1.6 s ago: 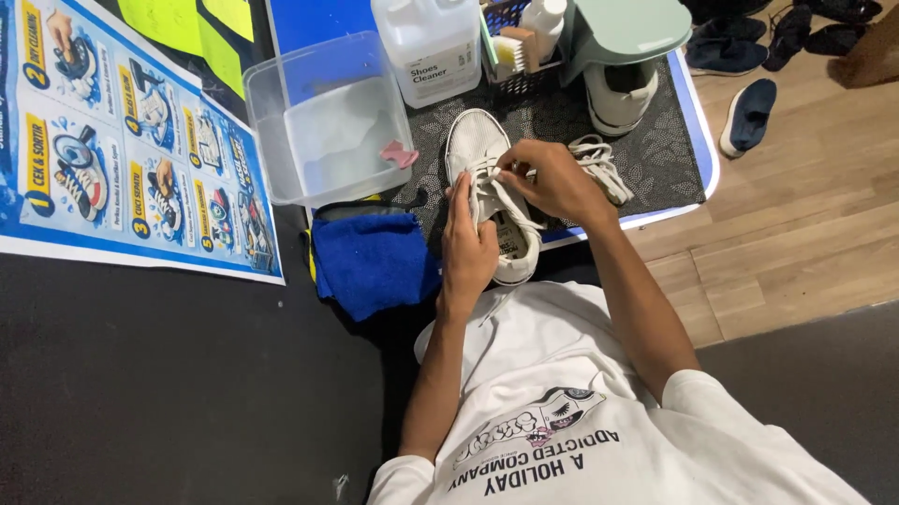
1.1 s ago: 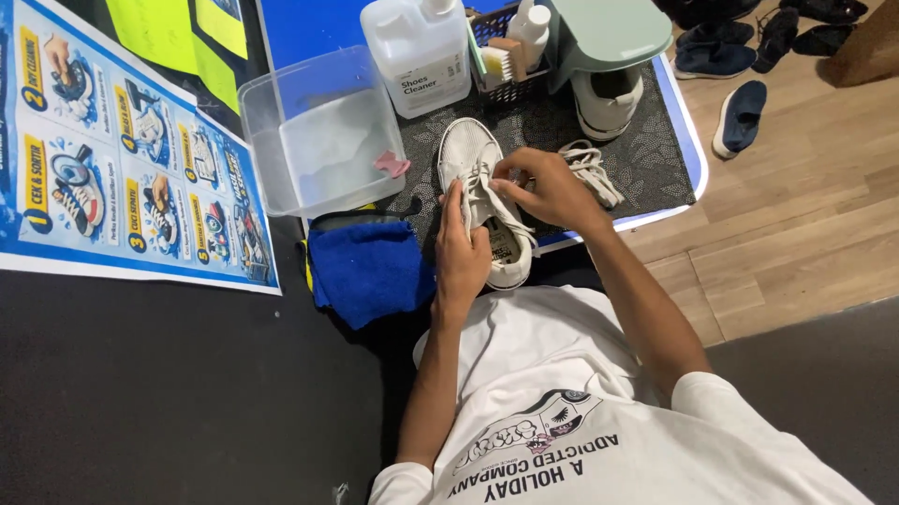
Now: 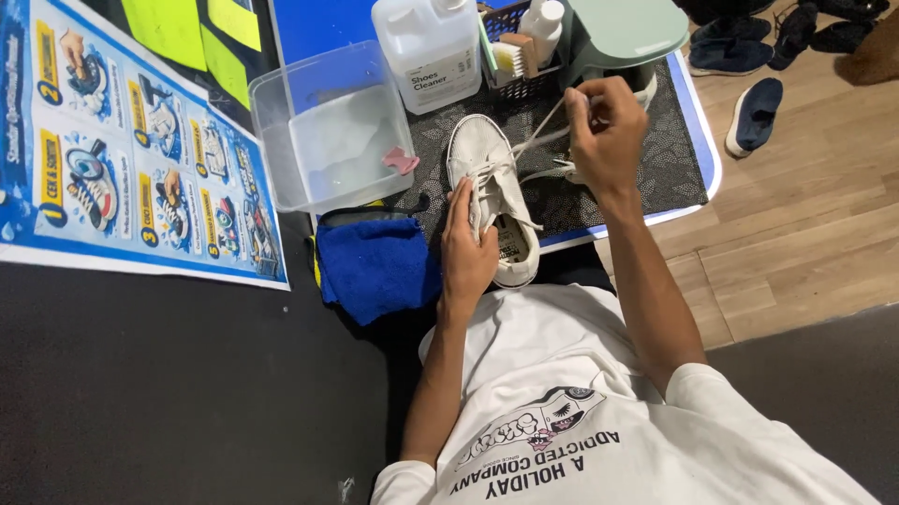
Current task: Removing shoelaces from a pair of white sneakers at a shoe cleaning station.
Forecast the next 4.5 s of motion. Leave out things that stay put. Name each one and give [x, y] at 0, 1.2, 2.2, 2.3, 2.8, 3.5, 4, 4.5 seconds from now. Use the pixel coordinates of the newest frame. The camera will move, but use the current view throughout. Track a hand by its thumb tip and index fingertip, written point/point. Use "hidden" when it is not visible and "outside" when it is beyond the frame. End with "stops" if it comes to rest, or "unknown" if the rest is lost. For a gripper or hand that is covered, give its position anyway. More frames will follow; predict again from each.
white sneaker: [493, 196] [491, 199] [490, 201] [487, 205] [486, 209] [505, 203] stops
white shoelace: [514, 154] [488, 172] [488, 179] [485, 183] [481, 190] [497, 190] [494, 199] [484, 211]
left hand: [485, 230]/[468, 180] [472, 194]/[473, 185] [459, 172]/[467, 177] [457, 168]/[466, 172] [463, 195]/[435, 163] [485, 222]/[474, 188] [471, 255]/[478, 245] [468, 284]/[458, 290]
right hand: [571, 91]/[573, 102] [492, 219]/[487, 181] [505, 211]/[491, 198] [505, 213]/[488, 199] [508, 203]/[495, 187] [546, 183]/[541, 171] [548, 183]/[543, 172] [554, 178]/[548, 166]

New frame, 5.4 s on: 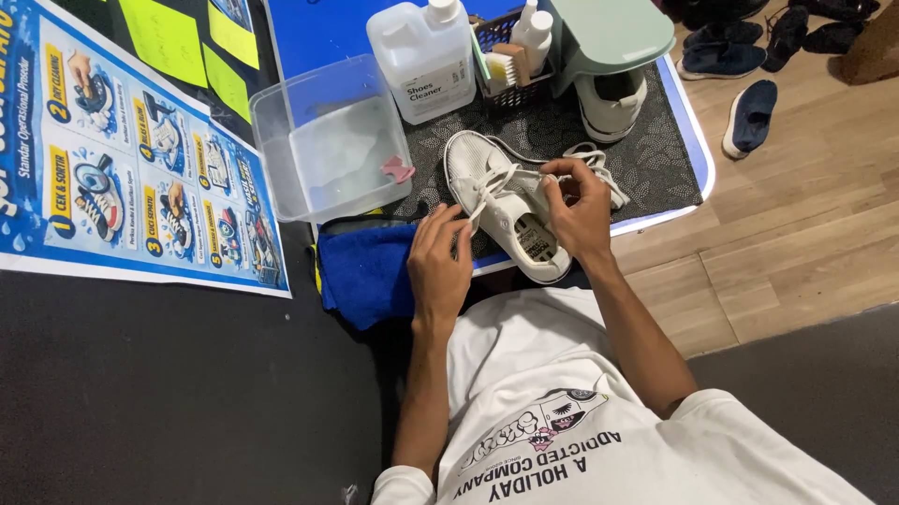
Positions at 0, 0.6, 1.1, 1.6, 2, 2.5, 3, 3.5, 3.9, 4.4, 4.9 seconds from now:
white shoelace: [486, 195] [470, 224] [505, 195] [500, 210] [492, 197] [501, 191] [502, 187] [507, 187] [515, 173] [528, 169] [508, 185]
left hand: [470, 227]/[468, 224] [460, 265]/[447, 252] [493, 243]/[489, 202] [494, 249]/[512, 227] [491, 246]/[506, 231] [491, 250]/[516, 217] stops
right hand: [550, 182]/[543, 169] [543, 188]/[539, 176] [518, 203]/[537, 204] [525, 254]/[535, 258] [497, 191]/[499, 186] [511, 177]/[515, 171] [518, 184]/[514, 177] [515, 185]/[518, 179] [531, 162]/[541, 162] [580, 125]/[579, 135] [523, 181]/[521, 176]

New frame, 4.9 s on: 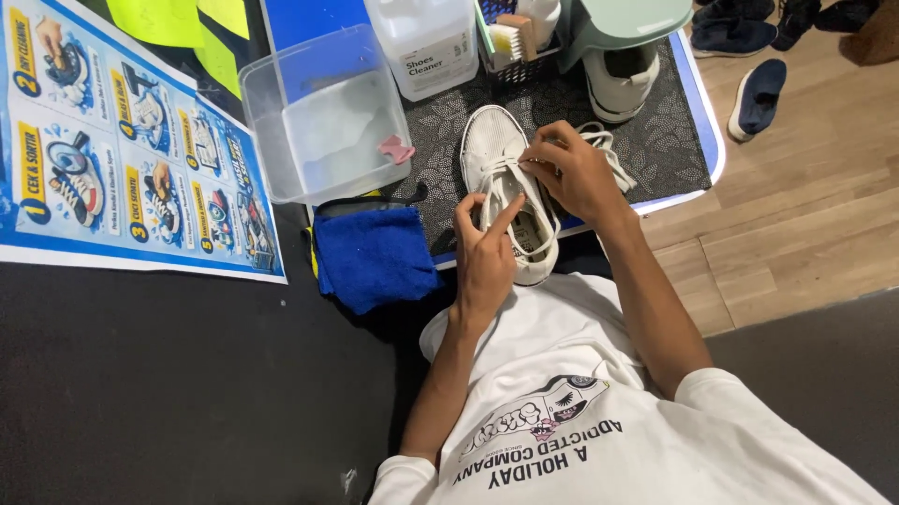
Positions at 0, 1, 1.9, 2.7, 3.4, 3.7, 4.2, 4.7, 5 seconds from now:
white shoelace: [511, 166] [516, 166] [551, 146] [498, 174] [492, 167] [503, 150] [497, 156] [506, 158] [493, 162]
left hand: [494, 233]/[524, 199] [496, 233]/[522, 199] [494, 234]/[521, 206] [495, 235]/[516, 222] stops
right hand: [527, 162]/[525, 157] [556, 182]/[535, 163] [660, 113]/[652, 110] [499, 172]/[497, 170] [491, 181]/[485, 167] [518, 121]/[523, 111] [491, 149]/[495, 147] [515, 148]/[493, 118] [490, 170]/[491, 163]

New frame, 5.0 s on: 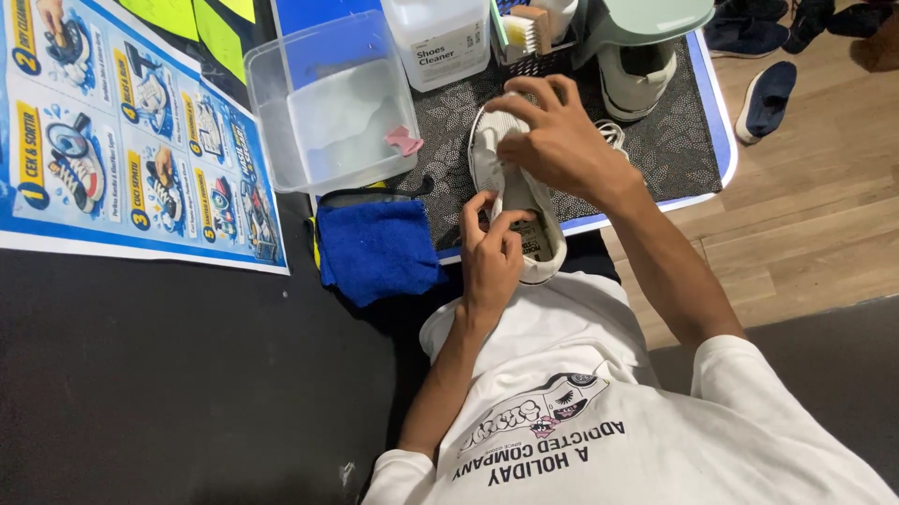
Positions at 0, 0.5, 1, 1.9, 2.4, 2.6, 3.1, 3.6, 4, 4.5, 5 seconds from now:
white shoelace: [503, 154] [513, 137] [509, 168] [527, 221] [516, 162] [513, 161] [548, 147] [684, 128] [530, 159] [672, 122] [623, 126]
left hand: [500, 234]/[528, 219] [498, 234]/[522, 212] [498, 233]/[514, 217] [500, 228]/[508, 224] [504, 230]/[531, 205] [505, 229]/[523, 197] [514, 231]/[534, 170] [519, 223]/[535, 183] [511, 226]/[528, 182] [511, 228]/[526, 174] [498, 224]/[474, 172]
right hand: [500, 163]/[500, 155] [566, 56]/[556, 61] [488, 196]/[471, 147] [552, 367]/[550, 366] [523, 155]/[514, 145] [516, 157]/[512, 150] [550, 64]/[538, 83] [891, 95]/[881, 69] [524, 178]/[537, 122] [706, 93]/[684, 94] [625, 100]/[627, 97]

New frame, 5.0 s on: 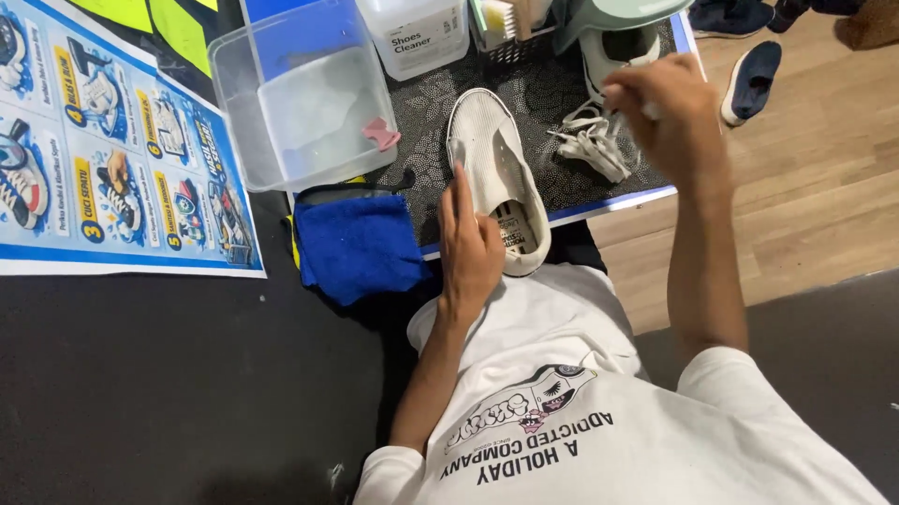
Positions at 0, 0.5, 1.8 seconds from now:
white shoelace: [607, 115] [579, 138] [622, 137]
right hand: [609, 88]/[611, 85] [590, 165]/[593, 121] [477, 132]/[486, 131]

